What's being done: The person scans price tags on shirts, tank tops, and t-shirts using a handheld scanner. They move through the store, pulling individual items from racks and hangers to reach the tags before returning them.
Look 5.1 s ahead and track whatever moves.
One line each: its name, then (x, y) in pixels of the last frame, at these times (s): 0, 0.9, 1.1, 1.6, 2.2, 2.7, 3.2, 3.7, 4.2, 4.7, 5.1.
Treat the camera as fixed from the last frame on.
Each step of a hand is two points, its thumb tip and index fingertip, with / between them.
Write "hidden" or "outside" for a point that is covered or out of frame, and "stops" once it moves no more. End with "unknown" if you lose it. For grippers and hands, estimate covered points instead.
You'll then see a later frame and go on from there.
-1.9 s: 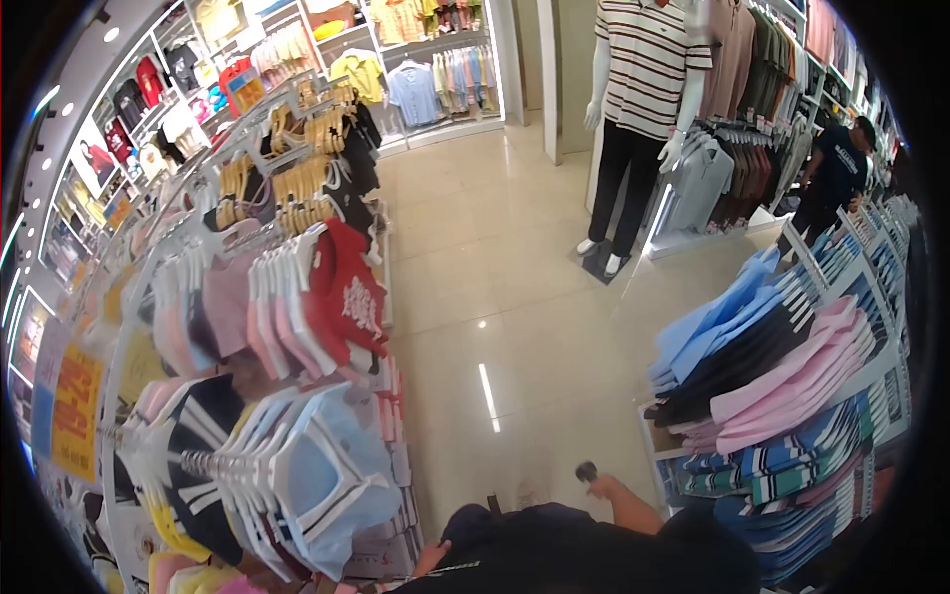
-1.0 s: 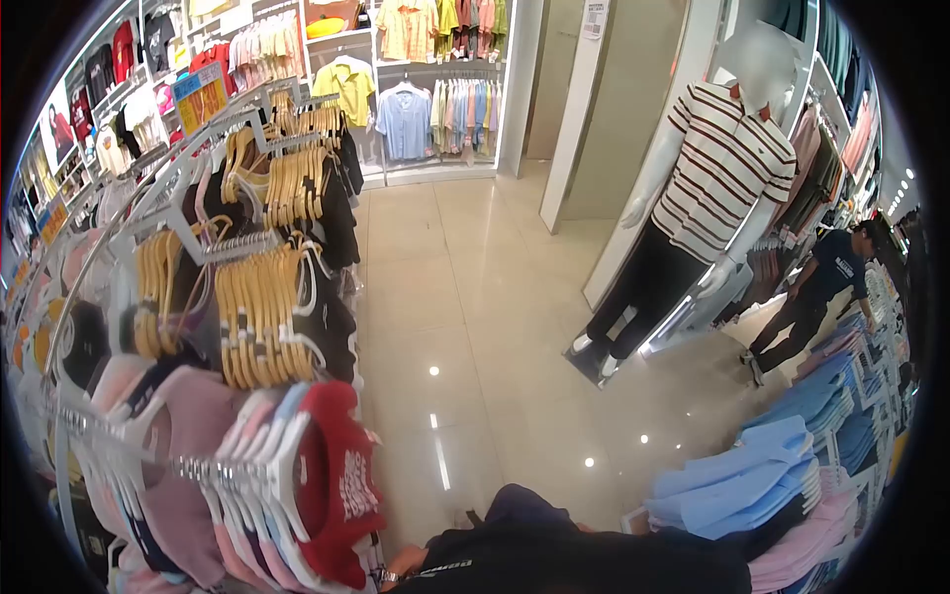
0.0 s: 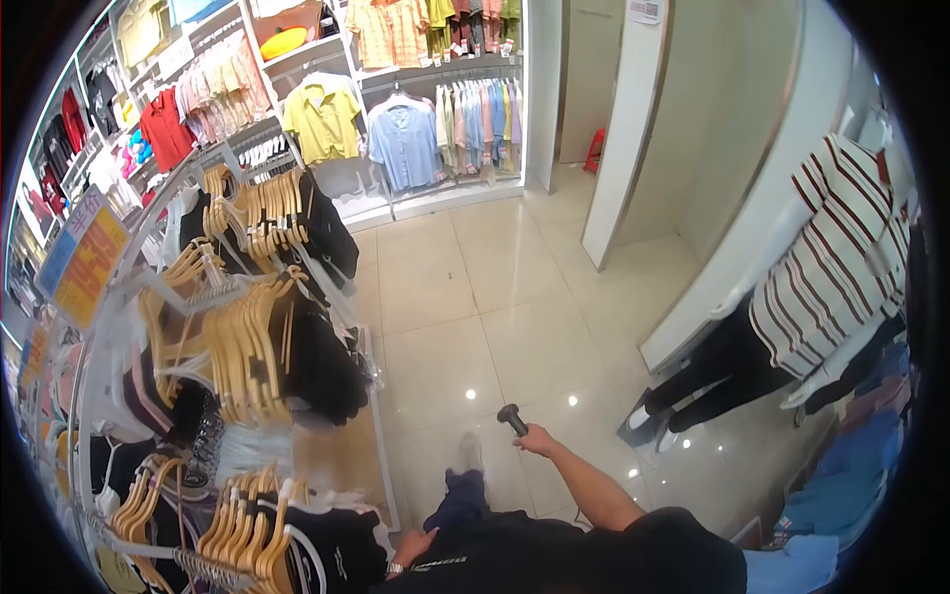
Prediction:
black and orange barcode scanner: (514, 420) (544, 324) (542, 286) (515, 196) (496, 174) (446, 95) (439, 50) (416, 56) (409, 52) (399, 47) (401, 49)
left hand: (439, 529)/(424, 543) (452, 268)/(446, 275) (464, 250)/(458, 257) (450, 215)/(445, 222) (423, 155)/(421, 159) (414, 75)/(413, 77) (403, 62)/(408, 61) (395, 67)/(401, 68) (390, 65)/(393, 66) (384, 62)/(385, 61) (384, 59)/(384, 58)
right hand: (514, 443)/(520, 439) (546, 340)/(550, 343) (544, 301)/(546, 303) (517, 207)/(519, 207) (493, 181)/(497, 184) (445, 101)/(445, 101) (435, 57)/(432, 52) (416, 62)/(411, 57) (408, 59)/(404, 54) (398, 51)/(396, 50) (398, 53)/(399, 52)

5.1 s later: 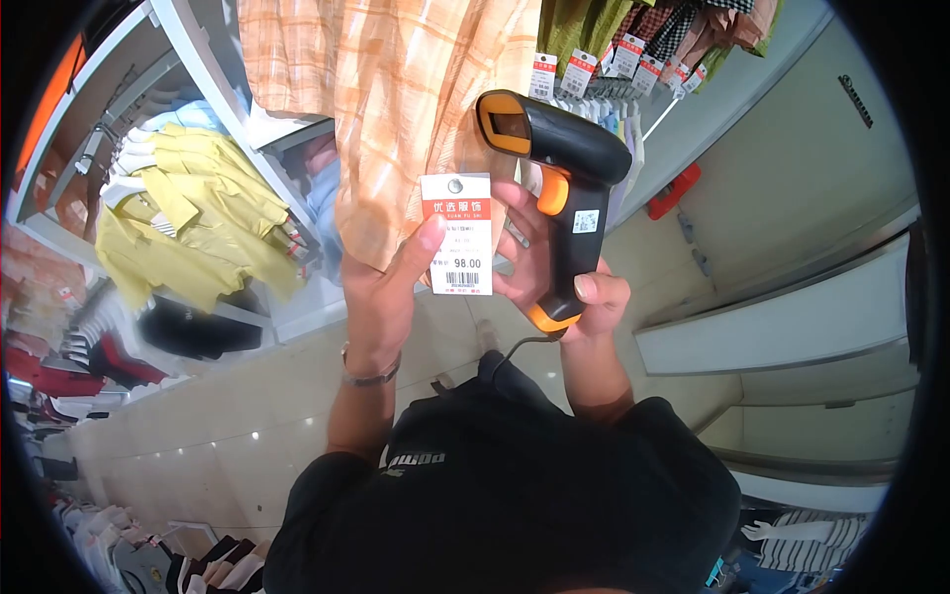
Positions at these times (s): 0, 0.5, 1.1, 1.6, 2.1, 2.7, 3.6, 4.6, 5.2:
black and orange barcode scanner: (572, 186) (571, 189) (552, 197) (511, 204) (611, 132) (542, 41) (502, 22) (549, 62) (593, 78)
orange plaid shirt: (401, 82) (404, 80) (406, 61) outside outside outside outside stops
second orange plaid shirt: hidden hidden hidden (476, 16) (476, 16) (476, 16) (441, 4) (477, 50) (493, 54)
left hand: (431, 226)/(414, 180) (441, 217)/(428, 176) (419, 203)/(402, 172) (358, 134)/(317, 140) (539, 49)/(496, 9) (495, 26)/outside (463, 45)/(452, 38) (472, 97)/(485, 97) (436, 79)/(454, 66)
right hand: (589, 291)/(527, 166) (582, 285)/(528, 170) (536, 288)/(509, 193) (508, 265)/(495, 213) (604, 164)/(590, 124) (546, 68)/(529, 43) (517, 53)/(497, 40) (559, 103)/(521, 71) (600, 121)/(557, 78)

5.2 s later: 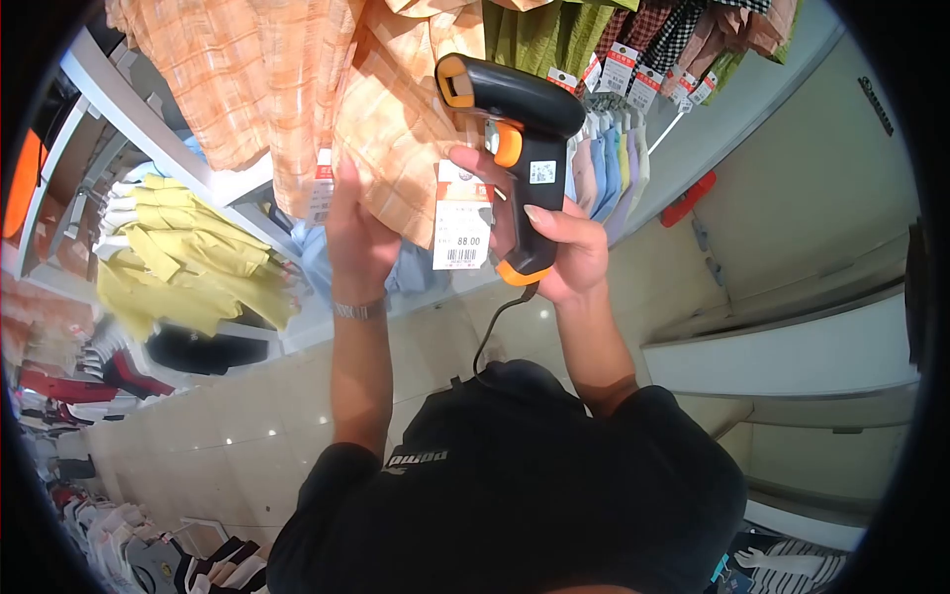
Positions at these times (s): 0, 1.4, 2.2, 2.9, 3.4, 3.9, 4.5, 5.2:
black and orange barcode scanner: (530, 141) (515, 68) (502, 25) (584, 31) (612, 41) (591, 45) (577, 42) (563, 87)
second orange plaid shirt: (408, 119) (362, 67) (388, 44) (417, 33) hidden hidden hidden hidden
third orange plaid shirt: (440, 25) (440, 25) (426, 35) (473, 25) (465, 33) (457, 41) (457, 40) (452, 29)
left hand: (344, 163)/(378, 129) (369, 136)/(321, 130) (438, 84)/(424, 63) (468, 43)/(482, 59) (497, 49)/(513, 55) (499, 56)/(499, 63) (517, 86)/(488, 119) (476, 138)/(453, 100)
right hand: (532, 210)/(486, 143) (499, 105)/(486, 79) (493, 46)/(483, 47) (586, 63)/(554, 32) (622, 80)/(571, 43) (594, 82)/(559, 42) (573, 74)/(546, 44) (556, 117)/(540, 89)

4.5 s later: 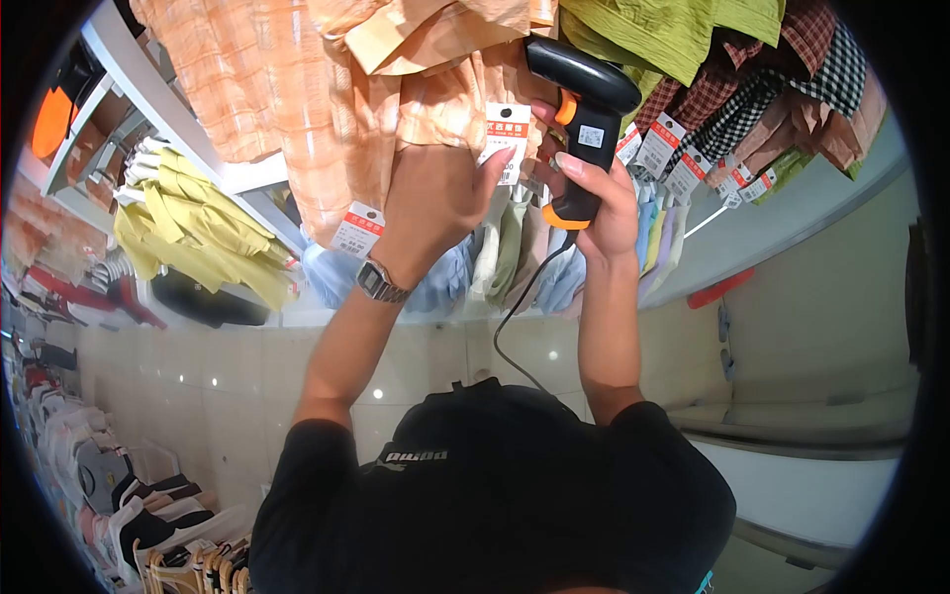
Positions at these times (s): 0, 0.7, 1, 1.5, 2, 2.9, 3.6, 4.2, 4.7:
black and orange barcode scanner: (589, 113) (566, 164) (563, 283) (631, 357) (728, 326) (837, 271) (810, 200) (826, 231) (828, 241)
green floral shirt: (794, 163) (794, 163) (794, 163) (794, 163) (794, 163) (812, 173) (795, 149) (814, 191) (809, 191)
left hand: (506, 156)/(466, 188) (454, 205)/(434, 158) (448, 252)/(447, 219) (590, 280)/(608, 252) (741, 242)/(747, 213) (798, 200)/(796, 191) (779, 186)/(780, 189) (806, 229)/(801, 222) (803, 228)/(798, 222)
right hand: (569, 157)/(553, 108) (545, 203)/(542, 161) (545, 308)/(547, 289) (608, 374)/(616, 356) (714, 336)/(713, 328) (824, 291)/(823, 258) (811, 223)/(795, 191) (830, 256)/(807, 223) (829, 265)/(815, 228)

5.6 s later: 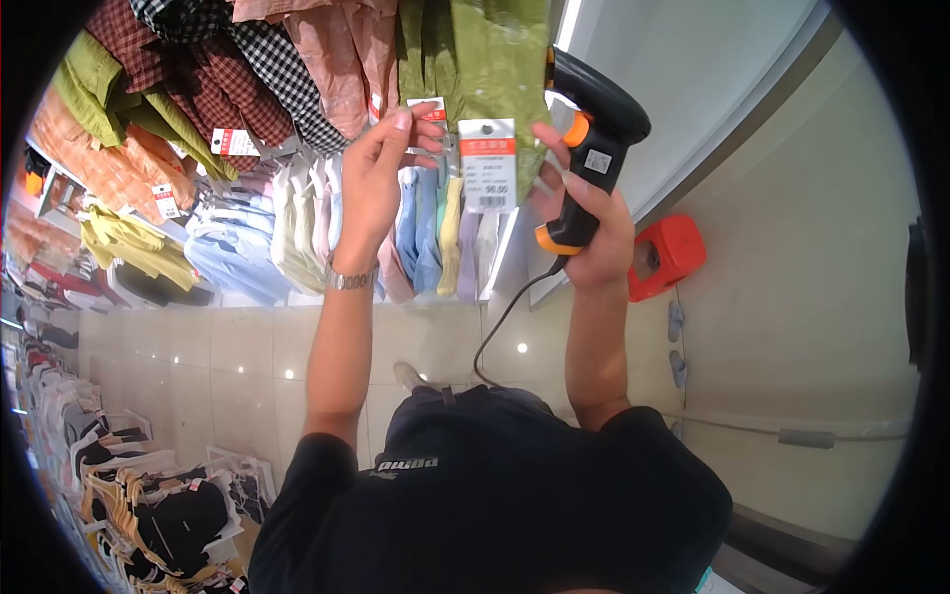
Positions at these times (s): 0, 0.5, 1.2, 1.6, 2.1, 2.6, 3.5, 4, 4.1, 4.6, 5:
black and orange barcode scanner: (594, 141) (565, 128) (514, 150) (531, 166) (518, 160) (547, 124) (516, 143) (488, 168) (490, 169) (495, 172) (515, 173)
green floral shirt: (497, 67) (511, 47) stops
second green floral shirt: (426, 52) (436, 40) (423, 72) (422, 79) (418, 81) (459, 42) stops
salmon pink shirt: (349, 59) (349, 59) (349, 59) (349, 59) (349, 59) (379, 59) (402, 50) (391, 62) (391, 63) (397, 65) (380, 67)
left hand: (416, 119)/(434, 110) (421, 83)/(395, 71) (446, 134)/(444, 130) (449, 148)/(453, 138) (440, 146)/(444, 138) (401, 123)/(405, 107) (416, 116)/(425, 110) (402, 138)/(410, 118) (403, 142)/(409, 121) (410, 142)/(416, 121) (392, 144)/(395, 127)
right hand: (578, 179)/(566, 123) (538, 172)/(542, 147) (511, 196)/(484, 166) (531, 212)/(497, 180) (522, 208)/(481, 157) (530, 163)/(525, 153) (503, 183)/(477, 149) (486, 215)/(454, 190) (489, 219)/(455, 186) (496, 225)/(464, 186) (514, 219)/(471, 166)

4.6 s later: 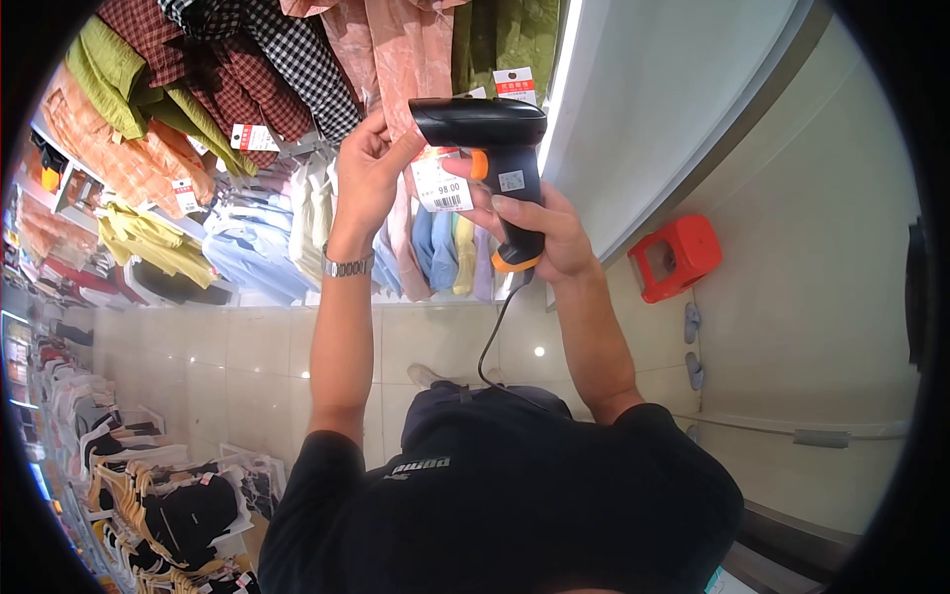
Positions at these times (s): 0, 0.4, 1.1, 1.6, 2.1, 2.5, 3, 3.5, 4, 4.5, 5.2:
black and orange barcode scanner: (502, 156) (521, 155) (508, 203) (518, 355) (429, 306) (360, 314) (307, 349) (237, 416) (250, 455) (247, 519) (242, 591)
salmon pink shirt: (408, 59) (393, 62) (388, 5) (388, 5) (388, 5) hidden hidden hidden hidden hidden hidden
left hand: (421, 130)/(427, 111) (404, 130)/(407, 115) (379, 223)/(372, 201) (391, 459)/(395, 465) (348, 382)/(351, 381) (325, 463)/(331, 462) (389, 467)/(393, 465) (258, 532)/(263, 532) (361, 500)/(366, 494) outside/(308, 592) (273, 591)/(276, 588)
right hand: (504, 204)/(473, 170) (520, 197)/(480, 151) (503, 235)/(486, 206) (519, 370)/(529, 370) (435, 319)/(446, 315) (369, 322)/(372, 321) (315, 350)/(322, 344) (242, 415)/(244, 411) (252, 450)/(252, 442) (249, 517)/(250, 510) (243, 587)/(243, 585)

